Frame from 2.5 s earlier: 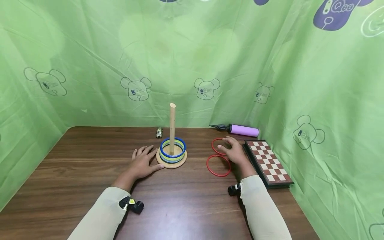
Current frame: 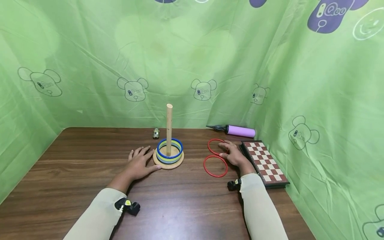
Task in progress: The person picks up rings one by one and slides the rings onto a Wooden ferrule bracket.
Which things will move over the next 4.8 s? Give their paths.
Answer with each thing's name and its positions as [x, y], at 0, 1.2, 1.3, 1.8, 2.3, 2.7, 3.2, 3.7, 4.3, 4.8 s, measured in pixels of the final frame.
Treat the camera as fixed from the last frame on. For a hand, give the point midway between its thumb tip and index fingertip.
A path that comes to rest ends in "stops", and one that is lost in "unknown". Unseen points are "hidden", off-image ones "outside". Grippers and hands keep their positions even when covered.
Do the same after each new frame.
red plastic ring: [218, 147] [217, 141] [216, 141] [211, 137] [207, 135] [204, 134] [201, 127] [199, 119] [193, 109] [179, 111]
right hand: [219, 149] [219, 146] [219, 146] [215, 143] [210, 141] [207, 140] [203, 133] [201, 126] [194, 119] [183, 121]

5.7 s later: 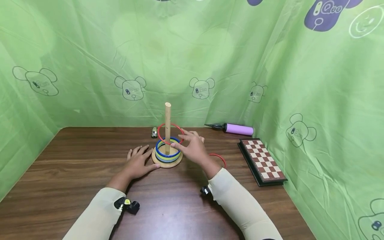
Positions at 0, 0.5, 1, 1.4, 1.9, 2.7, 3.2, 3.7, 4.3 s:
red plastic ring: [171, 134] [169, 140] [168, 144] stops
right hand: [173, 141] [171, 147] [171, 151] [171, 151] [171, 151] [171, 150] [174, 149] [187, 150] [200, 156]

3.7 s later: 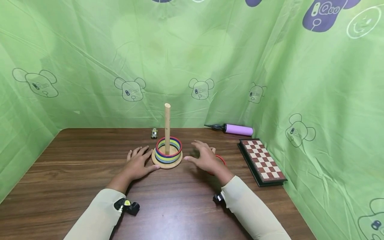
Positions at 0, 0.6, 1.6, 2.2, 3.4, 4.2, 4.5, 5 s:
red plastic ring: [214, 165] [214, 165] [214, 165] [215, 165] [212, 162] [208, 146] [205, 143] [200, 134]
right hand: [187, 151] [200, 156] [214, 166] [216, 170] [215, 165] [209, 151] [207, 148] [202, 139]

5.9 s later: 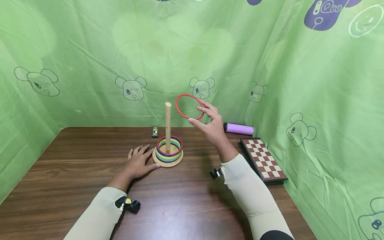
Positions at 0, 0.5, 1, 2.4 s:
red plastic ring: [190, 107] [177, 106] [174, 123] hidden
right hand: [192, 114] [180, 114] [176, 130] unknown

